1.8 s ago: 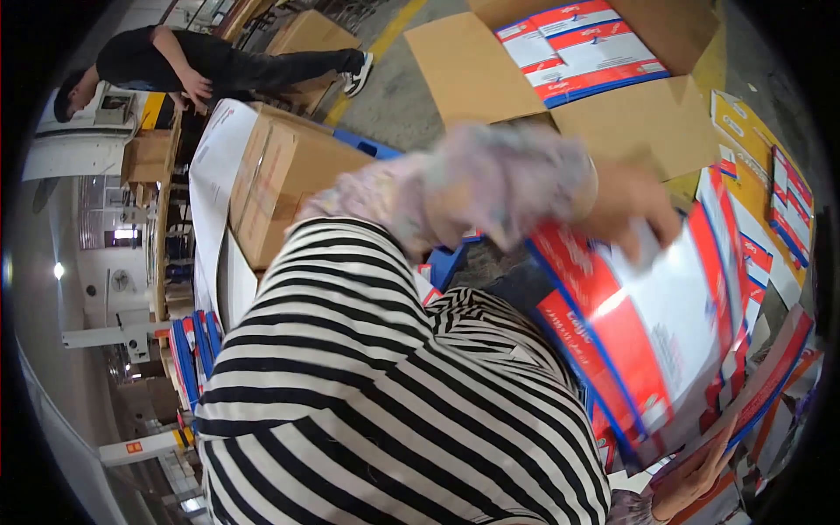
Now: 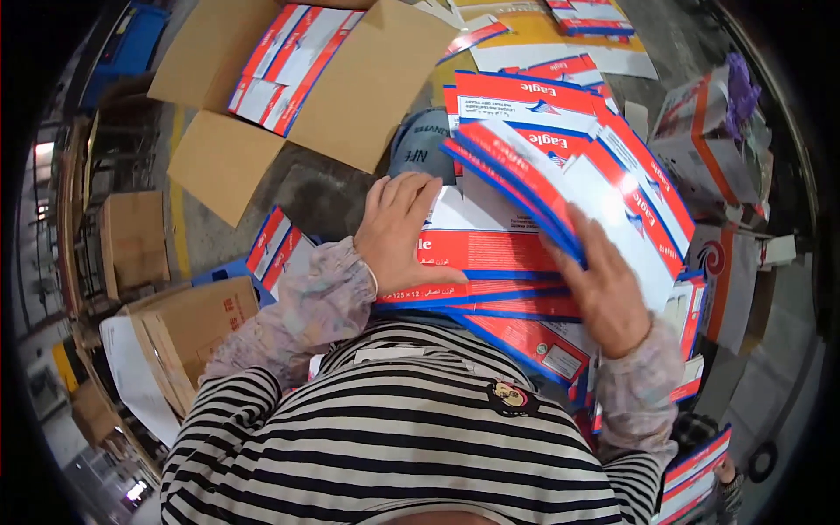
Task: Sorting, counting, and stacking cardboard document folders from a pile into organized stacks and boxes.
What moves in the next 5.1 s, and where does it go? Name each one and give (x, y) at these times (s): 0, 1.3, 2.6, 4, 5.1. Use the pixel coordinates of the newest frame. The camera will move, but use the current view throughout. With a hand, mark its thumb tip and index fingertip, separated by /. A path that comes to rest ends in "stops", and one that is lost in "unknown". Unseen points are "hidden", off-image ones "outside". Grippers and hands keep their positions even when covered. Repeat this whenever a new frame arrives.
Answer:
flat red, white and blue Eagle carton: (486, 236) (485, 257) (498, 253) (452, 247) (476, 261)
left hand: (455, 280)/(442, 183) (429, 281)/(461, 180) (425, 268)/(478, 195) (430, 220)/(442, 207) (453, 232)/(467, 207)
right hand: (576, 271)/(550, 233) (523, 316)/(533, 249) (558, 255)/(531, 224) (515, 238)/(501, 208) (536, 257)/(525, 215)

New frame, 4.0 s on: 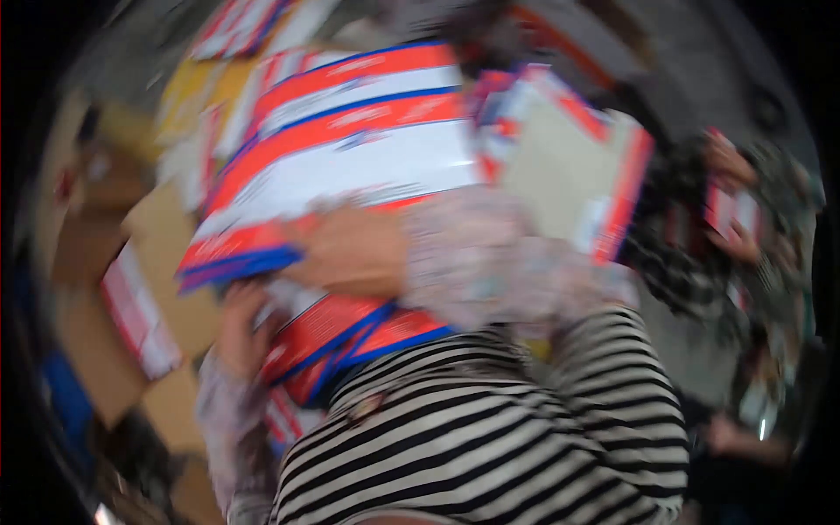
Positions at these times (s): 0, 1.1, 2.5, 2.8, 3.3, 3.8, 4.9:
bundle of red, white and blue Eagle flat cartons: (335, 177) (331, 191) (354, 165) (353, 167) (354, 163) (348, 170) (357, 166)
left hand: (279, 320)/(274, 305) (289, 315)/(277, 291) (281, 307)/(270, 287) (280, 304)/(273, 290) (282, 293)/(274, 280) (285, 297)/(276, 287) (288, 295)/(280, 279)
right hand: (312, 276)/(286, 268) (340, 266)/(298, 254) (295, 270)/(288, 213) (292, 268)/(290, 212) (298, 267)/(290, 215) (293, 268)/(290, 212) (301, 258)/(306, 237)

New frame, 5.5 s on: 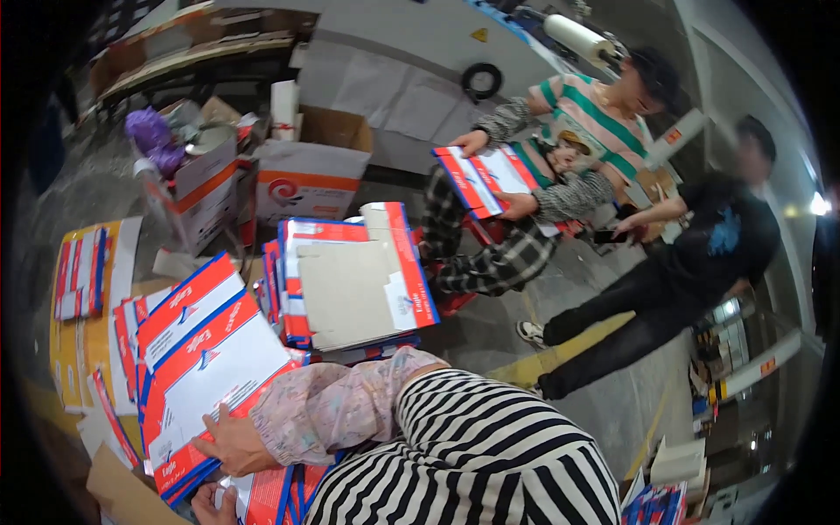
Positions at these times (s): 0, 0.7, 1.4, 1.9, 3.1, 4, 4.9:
bundle of red, white and blue Eagle flat cartons: (213, 387) (222, 376) (221, 378) (223, 373) (225, 381) (212, 402) (208, 393)
left hand: (227, 493)/(212, 486) (238, 481)/(224, 476) (227, 473)/(222, 476) (218, 470)/(223, 478) (228, 473)/(226, 479) (222, 486)/(223, 489) (249, 505)/(231, 490)
right hand: (229, 468)/(196, 436) (229, 459)/(199, 425) (235, 465)/(201, 435) (231, 463)/(202, 428) (244, 471)/(200, 441) (230, 480)/(209, 458) (234, 447)/(209, 454)

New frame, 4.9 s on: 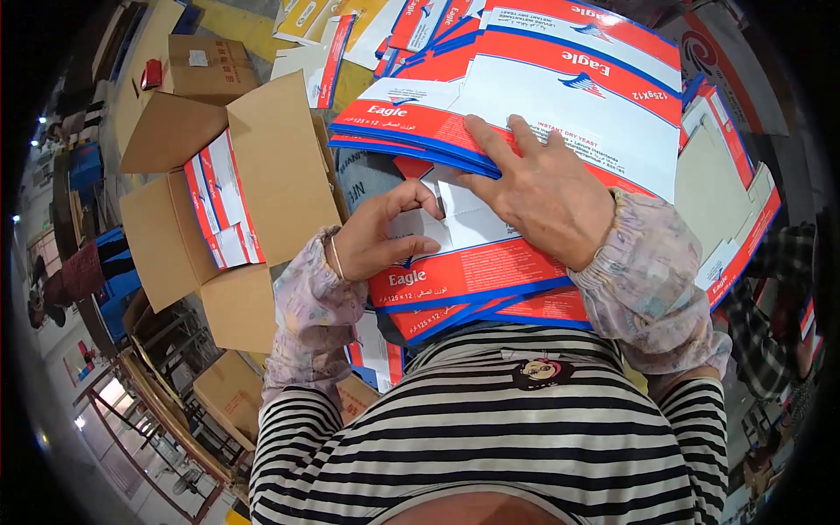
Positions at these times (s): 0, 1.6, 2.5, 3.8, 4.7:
bundle of red, white and blue Eagle flat cartons: (545, 112) (467, 94) (503, 90) (510, 133) (494, 134)
flat red, white and blue Eagle carton: (486, 247) (297, 429) (404, 457) hidden hidden
left hand: (436, 250)/(436, 217) (308, 465)/(323, 464) (429, 323)/(367, 278) (425, 314)/(364, 221) (447, 311)/(367, 215)
right hand: (506, 187)/(462, 163) (544, 134)/(498, 138) (542, 156)/(507, 151) (527, 253)/(485, 190) (522, 215)/(478, 187)

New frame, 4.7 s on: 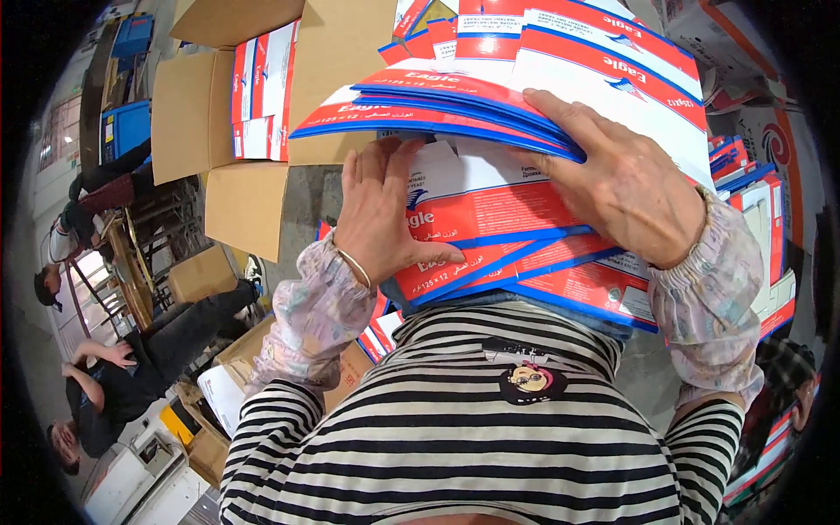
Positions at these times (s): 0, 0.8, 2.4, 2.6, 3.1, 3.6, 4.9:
bundle of red, white and blue Eagle flat cartons: (571, 112) (582, 113) (568, 110) (568, 111) (581, 112) (587, 114) (542, 73)
flat red, white and blue Eagle carton: (488, 197) (482, 205) (483, 204) (475, 207) (482, 202) (495, 206) (318, 273)
left hand: (459, 260)/(418, 139) (448, 222)/(422, 136) (455, 272)/(437, 162) (446, 268)/(434, 158) (441, 261)/(448, 155) (458, 260)/(447, 165) (350, 375)/(308, 333)
right hand: (569, 193)/(538, 151) (556, 247)/(517, 157) (570, 173)/(519, 152) (566, 198)/(521, 156) (557, 211)/(510, 148) (558, 218)/(527, 162) (607, 138)/(558, 134)

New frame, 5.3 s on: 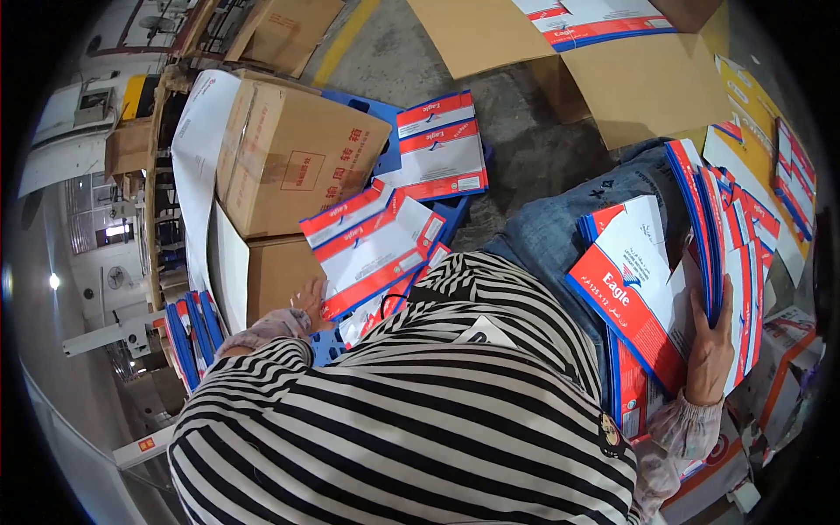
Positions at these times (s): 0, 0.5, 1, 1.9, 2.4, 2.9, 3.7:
bundle of red, white and blue Eagle flat cartons: (724, 243) (728, 280) (726, 305) (732, 301) (721, 263) (727, 248) (731, 246)
flat red, white and blue Eagle carton: (371, 247) (436, 232) (436, 232) (436, 232) (436, 232) hidden hidden
flat red, white and blue Eagle carton: (646, 289) (646, 289) (657, 305) (675, 297) (636, 262) (635, 279) (395, 227)
left hand: (345, 305)/(331, 265) (590, 233)/(623, 183) (585, 303)/(671, 274) (578, 261)/(667, 247) (504, 206)/(592, 185) (542, 271)/(586, 255) (326, 273)/(338, 252)
right hand: (706, 324)/(699, 294) (695, 318)/(688, 283) (688, 321)/(687, 302) (705, 326)/(707, 292) (703, 323)/(703, 293) (712, 324)/(707, 287) (722, 323)/(711, 284)

